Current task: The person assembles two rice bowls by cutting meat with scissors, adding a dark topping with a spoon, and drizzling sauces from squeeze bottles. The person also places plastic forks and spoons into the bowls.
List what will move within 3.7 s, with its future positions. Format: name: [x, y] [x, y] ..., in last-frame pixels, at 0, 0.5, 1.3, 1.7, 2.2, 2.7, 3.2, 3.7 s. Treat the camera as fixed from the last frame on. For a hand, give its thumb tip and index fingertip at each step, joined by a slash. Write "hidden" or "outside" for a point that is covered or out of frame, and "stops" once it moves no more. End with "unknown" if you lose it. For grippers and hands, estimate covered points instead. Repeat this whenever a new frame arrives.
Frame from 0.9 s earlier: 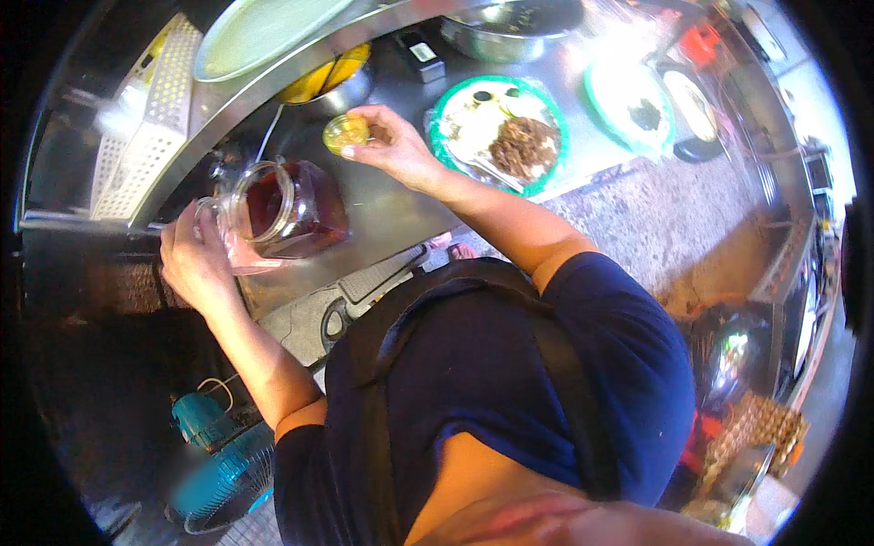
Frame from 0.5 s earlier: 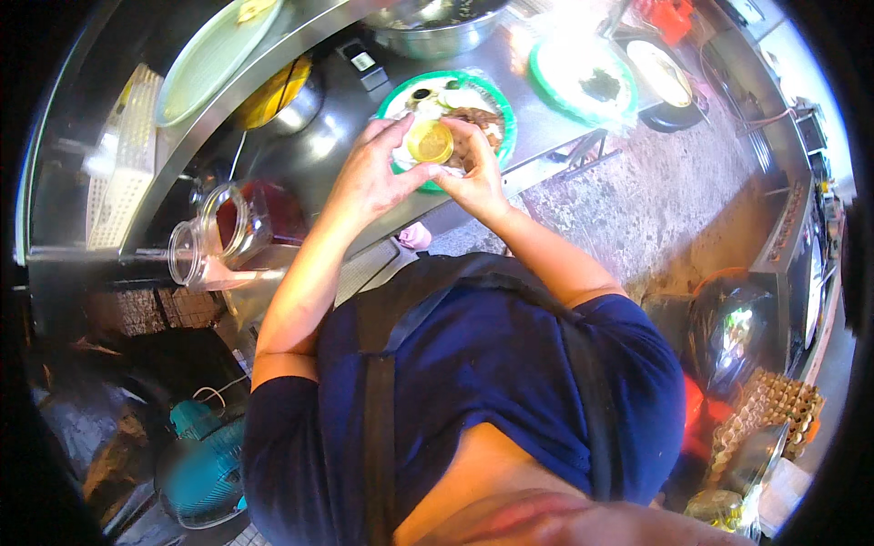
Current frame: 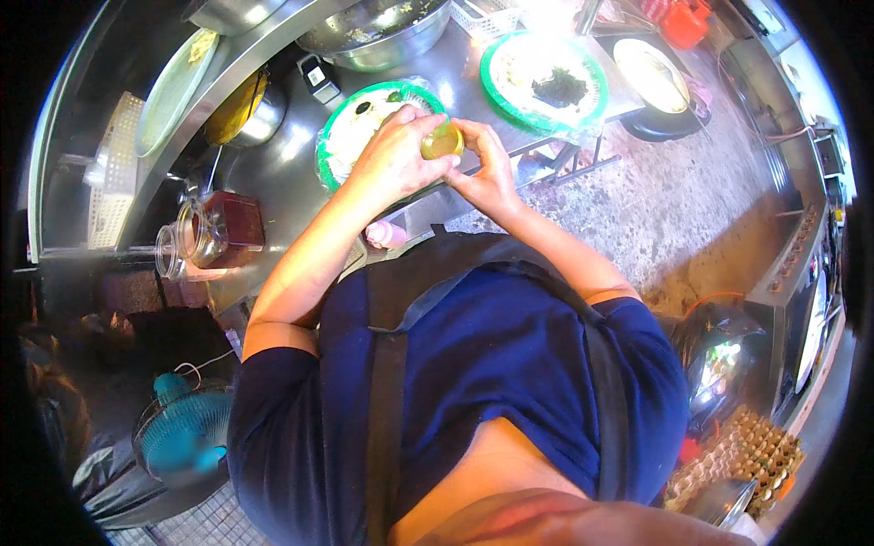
small clear cup with yellow contents: [441, 141] [474, 132] [204, 157] [180, 190] [173, 206] [187, 175] [331, 127] [530, 131]
left hand: [449, 161]/[442, 118] [437, 140]/[421, 102] [186, 244]/[185, 241] [166, 272]/[167, 264] [145, 272]/[143, 261] [157, 279]/[157, 274] [306, 151]/[293, 125] [517, 112]/[510, 80]
right hand: [446, 164]/[457, 122] [463, 156]/[479, 116] [206, 173]/[206, 146] [179, 202]/[179, 180] [175, 215]/[171, 200] [189, 185]/[188, 169] [331, 147]/[339, 110] [514, 142]/[537, 118]

